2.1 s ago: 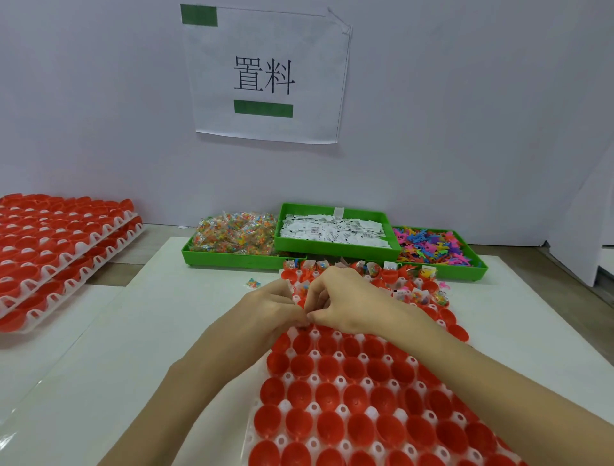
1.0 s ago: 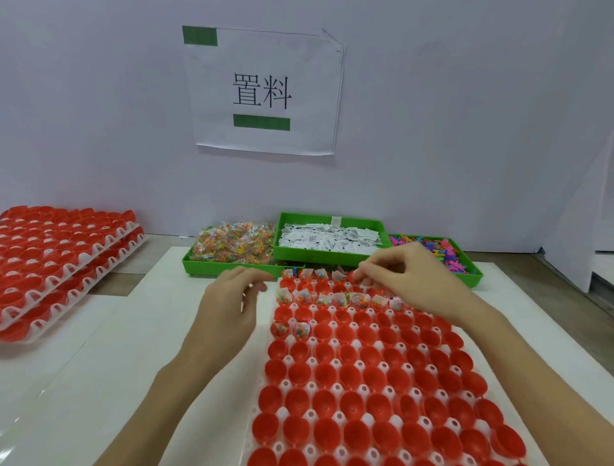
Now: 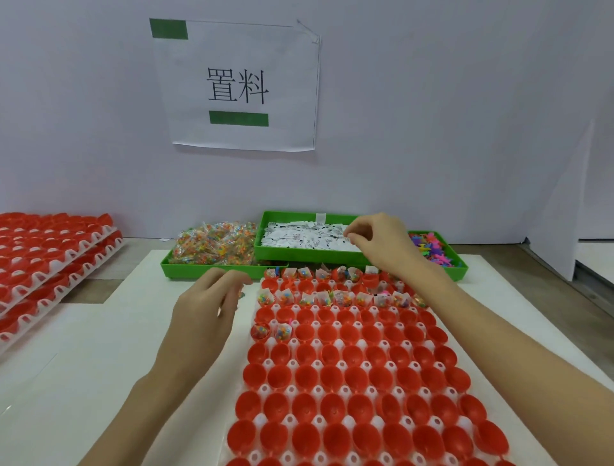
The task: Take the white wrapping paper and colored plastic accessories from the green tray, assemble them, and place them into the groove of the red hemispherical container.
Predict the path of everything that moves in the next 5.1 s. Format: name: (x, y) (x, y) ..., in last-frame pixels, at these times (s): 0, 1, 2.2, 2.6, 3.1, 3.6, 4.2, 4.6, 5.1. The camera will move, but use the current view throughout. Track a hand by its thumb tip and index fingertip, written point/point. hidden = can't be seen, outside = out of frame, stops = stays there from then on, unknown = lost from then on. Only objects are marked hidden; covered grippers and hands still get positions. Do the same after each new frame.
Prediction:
clear packet of colored parts: hidden hidden (326, 320) (322, 321) (314, 314) (308, 308) (304, 309) (308, 313) (312, 318)
white paper slip: hidden (348, 240) (340, 309) (327, 330) (318, 312) (311, 306) (308, 306) (309, 310) (313, 321)
blue plastic toy piece: hidden hidden hidden hidden hidden hidden hidden (356, 273) (310, 308)
left hand: (231, 288)/(247, 282) (238, 285)/(261, 286) (327, 330)/(320, 297) (321, 328)/(319, 298) (314, 326)/(310, 306) (308, 321)/(305, 301) (304, 318)/(302, 302) (311, 327)/(304, 306) (313, 326)/(305, 310)
right hand: (351, 235)/(344, 236) (348, 238)/(352, 239) (345, 316)/(347, 305) (338, 323)/(325, 317) (420, 254)/(411, 250) (418, 251)/(416, 251) (421, 243)/(420, 244) (361, 280)/(360, 273) (323, 315)/(314, 310)

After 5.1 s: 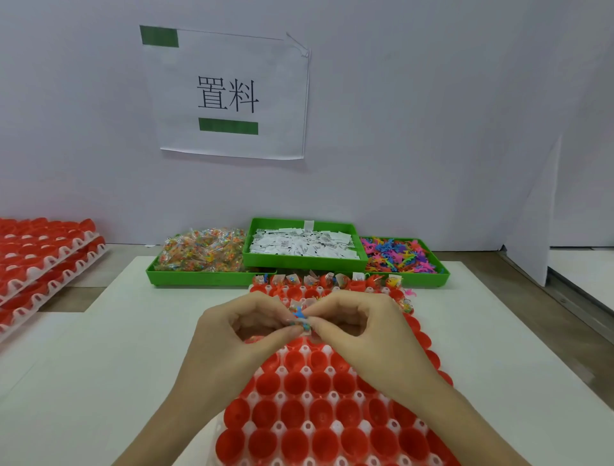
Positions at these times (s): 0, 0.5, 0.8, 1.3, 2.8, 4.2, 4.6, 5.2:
clear packet of colored parts: (301, 325) (290, 322) (292, 339) stops
blue plastic toy piece: (299, 314) (289, 314) (291, 330) stops
clear packet of colored parts: hidden hidden hidden hidden hidden (244, 260) (277, 301) (273, 303)
left hand: (302, 332)/(294, 317) (284, 328)/(287, 321) (286, 347)/(290, 341) (290, 343)/(290, 343) (243, 298)/(252, 289) (238, 257)/(235, 254) (271, 308)/(273, 294) (264, 312)/(270, 301)
right hand: (311, 321)/(303, 317) (293, 319)/(295, 319) (294, 330)/(296, 333) (296, 330)/(295, 333) (371, 284)/(352, 284) (383, 279)/(366, 277) (365, 259)/(353, 253) (334, 253)/(338, 247)

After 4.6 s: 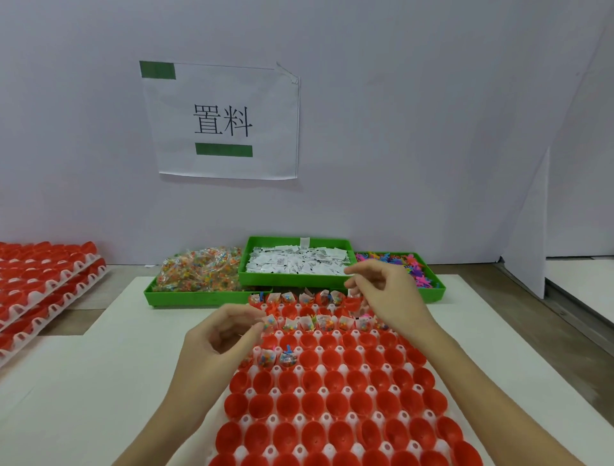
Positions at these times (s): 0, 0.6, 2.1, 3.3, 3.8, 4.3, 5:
clear packet of colored parts: (268, 322) (265, 323) (308, 354) (303, 358) (289, 353) (286, 347) (290, 351)
white paper slip: hidden hidden (316, 337) (304, 351) (286, 344) (283, 340) (287, 343)
left hand: (262, 329)/(264, 315) (256, 333)/(262, 322) (303, 357)/(294, 354) (301, 369)/(292, 360) (288, 357)/(276, 356) (286, 354)/(274, 351) (291, 357)/(280, 354)
right hand: (357, 277)/(345, 271) (329, 270)/(333, 264) (305, 341)/(304, 335) (347, 317)/(331, 320) (415, 262)/(404, 261) (405, 270)/(402, 264) (409, 272)/(411, 272)

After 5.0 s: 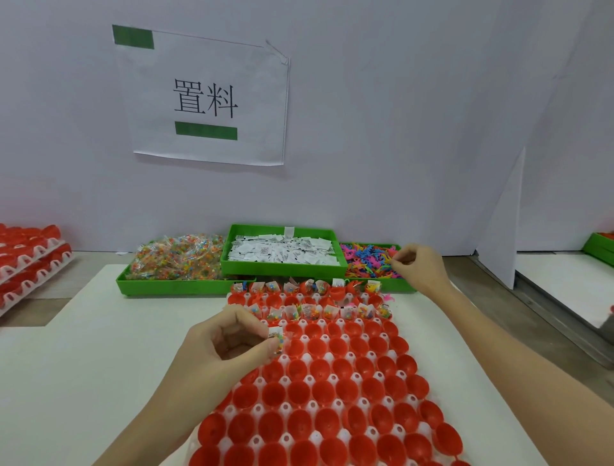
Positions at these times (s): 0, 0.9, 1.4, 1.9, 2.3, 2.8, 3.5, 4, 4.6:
clear packet of colored parts: (278, 339) (276, 337) (274, 334) (272, 333) (272, 333) (268, 326) (275, 324) (294, 337) (295, 341)
white paper slip: (275, 331) (274, 329) (272, 327) (270, 326) (270, 327) (266, 319) (274, 322) (294, 334) hidden
purple plastic toy piece: hidden hidden hidden hidden (384, 260) (359, 254) (278, 316) (296, 325) hidden
left hand: (280, 345)/(268, 342) (277, 343)/(264, 340) (274, 338)/(262, 337) (273, 339)/(261, 337) (272, 340)/(261, 338) (267, 331)/(263, 311) (281, 331)/(276, 325) (299, 333)/(296, 332) (297, 342)/(294, 333)
right hand: (392, 263)/(394, 263) (380, 259)/(381, 260) (385, 271)/(384, 268) (388, 269)/(383, 272) (388, 263)/(387, 263) (360, 260)/(360, 255) (281, 324)/(282, 317) (294, 335)/(295, 323) (293, 343)/(300, 337)

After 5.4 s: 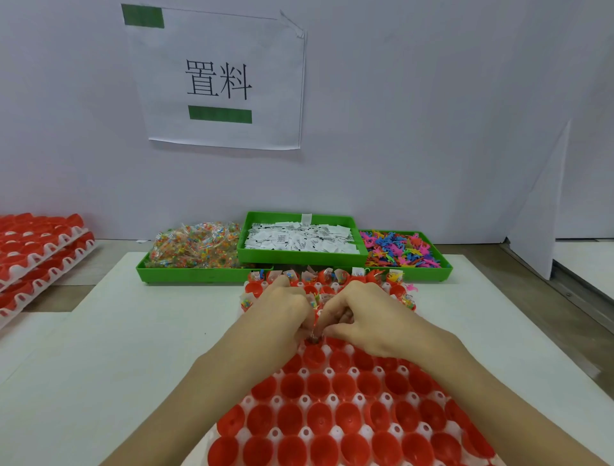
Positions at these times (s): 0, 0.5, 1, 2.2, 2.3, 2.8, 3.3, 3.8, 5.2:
clear packet of colored parts: hidden hidden hidden (172, 258) (173, 256) (180, 255) (246, 230) (325, 267) (308, 270)
white paper slip: hidden hidden hidden (338, 235) (340, 236) (347, 235) (350, 236) (328, 265) (302, 264)
left hand: (314, 320)/(318, 324) (234, 263)/(235, 246) (172, 285)/(196, 271) (179, 261)/(182, 255) (180, 258)/(182, 254) (184, 262)/(176, 251) (245, 230)/(241, 214) (324, 264)/(321, 258) (305, 264)/(309, 260)
right hand: (323, 329)/(312, 331) (340, 288)/(326, 294) (337, 289)/(323, 295) (336, 236)/(339, 233) (336, 238)/(343, 232) (342, 234)/(344, 236) (356, 236)/(343, 232) (326, 256)/(325, 254) (425, 256)/(428, 254)

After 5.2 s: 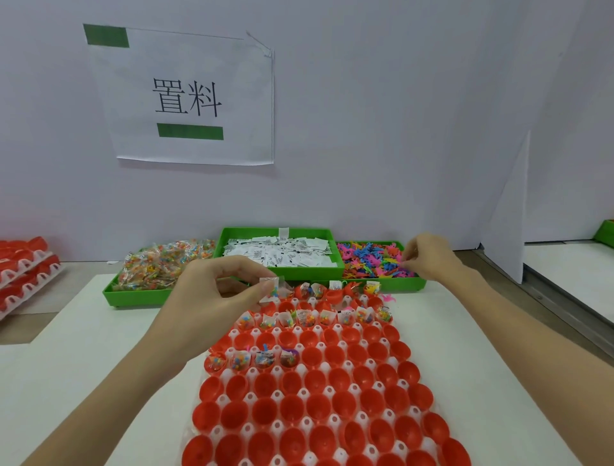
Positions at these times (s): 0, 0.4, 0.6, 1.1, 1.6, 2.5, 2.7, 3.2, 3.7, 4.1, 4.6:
clear packet of colored parts: (274, 290) (296, 298) (307, 319) (312, 332) (311, 338) hidden hidden (309, 358) stops
white paper slip: (269, 284) (292, 294) (305, 314) (313, 325) (312, 328) hidden hidden (308, 355) stops
pink plastic toy piece: (402, 264) (339, 274) (309, 304) (311, 317) (309, 320) hidden hidden (313, 347) stops
left hand: (274, 283)/(277, 279) (293, 297)/(295, 289) (308, 312)/(306, 303) (318, 326)/(307, 322) (315, 333)/(307, 326) (313, 352)/(316, 358) (310, 346)/(320, 350) (306, 338)/(318, 337) (150, 308)/(164, 280) (132, 305)/(157, 292) (179, 250)/(186, 238)
right hand: (401, 266)/(404, 264) (342, 274)/(340, 264) (315, 312)/(310, 301) (318, 329)/(312, 319) (315, 332)/(309, 325) (314, 351)/(306, 356) (316, 347)/(310, 350) (316, 342)/(313, 349) (345, 301)/(338, 320) (342, 303)/(333, 323) (348, 302)/(340, 321)

